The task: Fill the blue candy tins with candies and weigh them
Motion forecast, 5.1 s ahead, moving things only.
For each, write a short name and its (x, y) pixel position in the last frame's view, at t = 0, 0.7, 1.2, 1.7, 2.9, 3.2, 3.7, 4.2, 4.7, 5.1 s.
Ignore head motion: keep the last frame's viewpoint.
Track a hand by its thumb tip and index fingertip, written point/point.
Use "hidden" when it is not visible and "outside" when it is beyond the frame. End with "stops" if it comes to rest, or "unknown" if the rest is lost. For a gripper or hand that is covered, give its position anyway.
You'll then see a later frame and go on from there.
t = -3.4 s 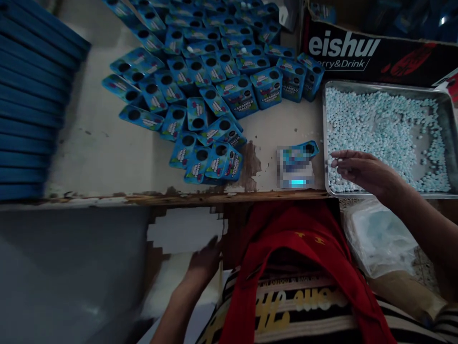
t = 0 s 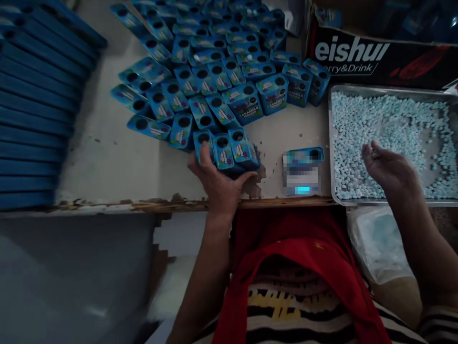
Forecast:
left hand: (253, 171)/(204, 145) (281, 170)/(278, 153) (286, 172)/(279, 153) (275, 172)/(272, 158) (276, 177)/(277, 158) (275, 177)/(276, 159) (273, 178)/(275, 162) unknown
right hand: (374, 143)/(381, 139) (321, 153)/(313, 158) (321, 154)/(313, 162) (352, 182)/(358, 156) (331, 159)/(334, 154) (321, 154)/(310, 152) (341, 132)/(345, 132) (323, 136)/(317, 139) (303, 153)/(298, 161) (344, 149)/(340, 148)

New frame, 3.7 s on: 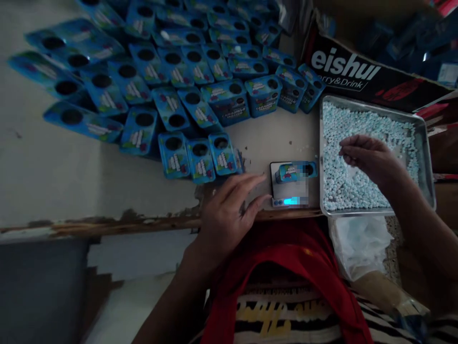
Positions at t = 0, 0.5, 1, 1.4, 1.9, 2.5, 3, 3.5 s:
right hand: (335, 150)/(338, 149) (314, 149)/(308, 151) (293, 164)/(288, 172) (334, 164)/(330, 161) (335, 175)/(338, 170) (312, 169)/(315, 165) (314, 166)/(307, 162) (293, 96)/(300, 90)

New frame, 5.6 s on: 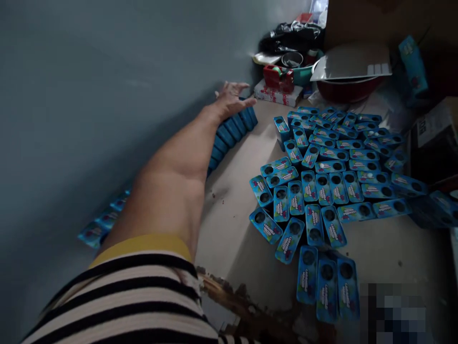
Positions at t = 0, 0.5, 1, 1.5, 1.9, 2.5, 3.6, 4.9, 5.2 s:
blue candy tin: (404, 320) (404, 320) (404, 320) (404, 320) (417, 320) outside outside outside outside

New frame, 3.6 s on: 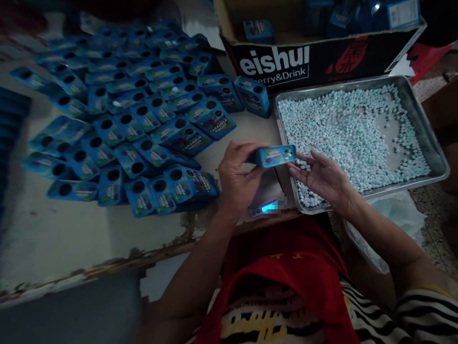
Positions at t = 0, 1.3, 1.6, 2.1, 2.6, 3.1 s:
blue candy tin: (275, 156) (255, 184) stops
left hand: (269, 159)/(265, 148) (207, 240)/(196, 229) (207, 236)/(204, 227) (215, 232)/(216, 226) (223, 227)/(224, 218) (264, 196)/(255, 168)
right hand: (304, 150)/(301, 152) (237, 175)/(257, 175) (232, 178)/(253, 178) (237, 167)/(256, 171) (312, 170)/(312, 167) (315, 158)/(311, 153)

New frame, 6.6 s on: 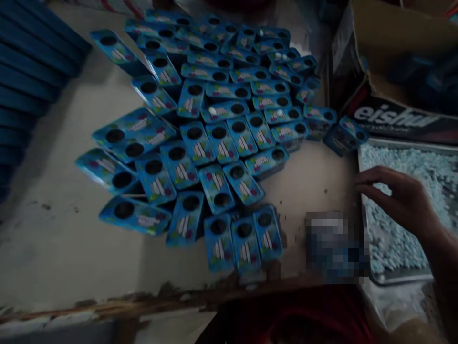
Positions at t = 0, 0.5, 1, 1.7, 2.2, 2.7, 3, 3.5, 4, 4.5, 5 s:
blue candy tin: (338, 258) (338, 258) (338, 258) (352, 245) (396, 226) (332, 239) (342, 253) stops
right hand: (357, 188)/(354, 185) (396, 238)/(392, 231) (373, 238)/(376, 215) (389, 231)/(378, 217) (394, 210)/(395, 217) (391, 223)/(385, 219) (393, 231)/(395, 224) (400, 270)/(395, 253) (396, 283)/(394, 260) (364, 253)/(352, 249) (349, 254)/(347, 244)

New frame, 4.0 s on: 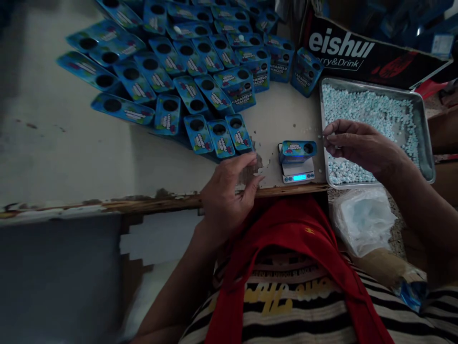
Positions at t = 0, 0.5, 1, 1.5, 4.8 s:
left hand: (261, 177)/(257, 156) (282, 171)/(276, 146) (279, 172)/(276, 149) (279, 168)/(273, 145) outside
right hand: (322, 139)/(326, 135) (312, 147)/(304, 147) (303, 151)/(301, 144) (299, 143)/(304, 137) unknown

